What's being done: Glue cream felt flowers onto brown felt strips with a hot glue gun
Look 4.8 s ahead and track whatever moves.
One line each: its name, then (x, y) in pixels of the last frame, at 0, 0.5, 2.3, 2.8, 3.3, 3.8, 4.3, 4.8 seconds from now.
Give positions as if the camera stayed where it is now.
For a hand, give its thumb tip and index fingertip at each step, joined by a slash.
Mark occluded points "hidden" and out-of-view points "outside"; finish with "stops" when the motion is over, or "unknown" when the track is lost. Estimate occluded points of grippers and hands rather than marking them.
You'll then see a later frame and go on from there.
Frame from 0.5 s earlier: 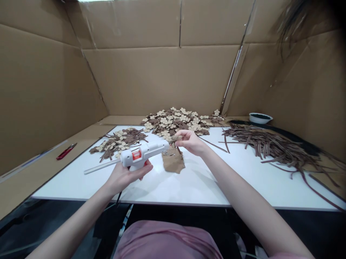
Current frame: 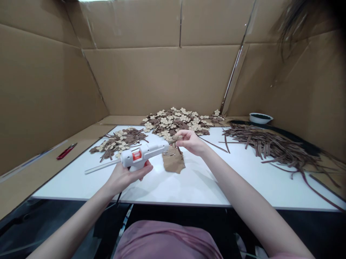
white hot glue gun: (138, 155) (134, 155) (149, 164) stops
left hand: (153, 166)/(146, 171) (150, 167)/(148, 167) (141, 165)/(146, 157) (170, 155)/(170, 152) (170, 142)/(165, 141) (172, 142)/(170, 138) (174, 145)/(173, 143) (173, 147)/(172, 146)
right hand: (175, 145)/(176, 139) (175, 145)/(176, 142) (181, 150)/(182, 148) (180, 151)/(181, 149) (178, 149)/(179, 148) (177, 148)/(179, 146) (175, 149)/(175, 142) (174, 149)/(174, 141)

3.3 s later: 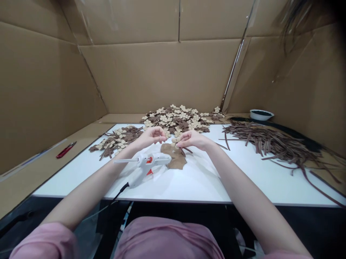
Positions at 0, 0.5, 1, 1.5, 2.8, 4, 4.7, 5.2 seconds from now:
left hand: (169, 140)/(165, 138) (171, 140)/(170, 136) (174, 142)/(172, 141) (173, 145)/(171, 143) (173, 142)/(170, 138) (170, 140)/(166, 135) (172, 142)/(168, 138) (173, 143)/(169, 140)
right hand: (178, 147)/(179, 145) (176, 146)/(179, 143) (174, 146)/(175, 140) (174, 147)/(173, 139) (172, 149)/(173, 140) (173, 150)/(174, 141) (172, 147)/(171, 139) (172, 148)/(176, 137)

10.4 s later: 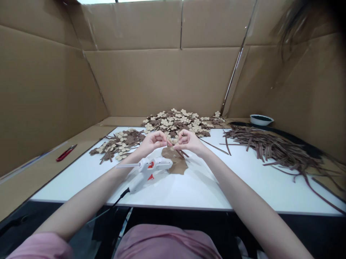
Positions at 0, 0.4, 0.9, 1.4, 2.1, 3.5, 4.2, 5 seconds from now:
cream felt flower with brown strip: (172, 143) (173, 142) (175, 141) stops
left hand: (169, 144)/(165, 142) (169, 145)/(166, 144) (166, 144)/(162, 142) (169, 150)/(166, 148) (168, 153)/(169, 146) (169, 150)/(170, 146) (166, 147)/(169, 142) (161, 148)/(170, 138)
right hand: (174, 149)/(181, 139) (175, 148)/(182, 138) (176, 146)/(183, 137) (178, 141)/(186, 134) (177, 143)/(184, 135) stops

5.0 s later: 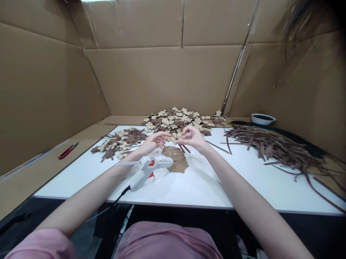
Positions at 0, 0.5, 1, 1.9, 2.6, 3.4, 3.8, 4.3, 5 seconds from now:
left hand: (162, 147)/(171, 137) (165, 145)/(171, 134) (166, 144)/(171, 133) (167, 141)/(169, 129) (166, 141)/(167, 125) (166, 141)/(169, 125) (166, 140)/(169, 125) (167, 141)/(168, 125) (168, 140)/(171, 128)

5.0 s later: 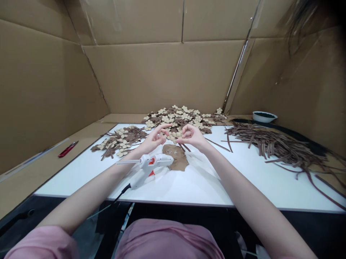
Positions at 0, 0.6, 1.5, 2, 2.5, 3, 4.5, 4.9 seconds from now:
cream felt flower with brown strip: (177, 136) (177, 136) (176, 137) (175, 138) (175, 138) (174, 142) stops
left hand: (168, 138)/(171, 126) (168, 139)/(170, 125) (169, 138)/(169, 128) (170, 136)/(171, 128) (174, 142)/(176, 130) (175, 143)/(176, 131) (173, 143)/(174, 133) (174, 144)/(174, 134)
right hand: (177, 142)/(184, 134) (177, 142)/(184, 134) (176, 143)/(183, 135) (176, 145)/(182, 135) (174, 147)/(181, 137) stops

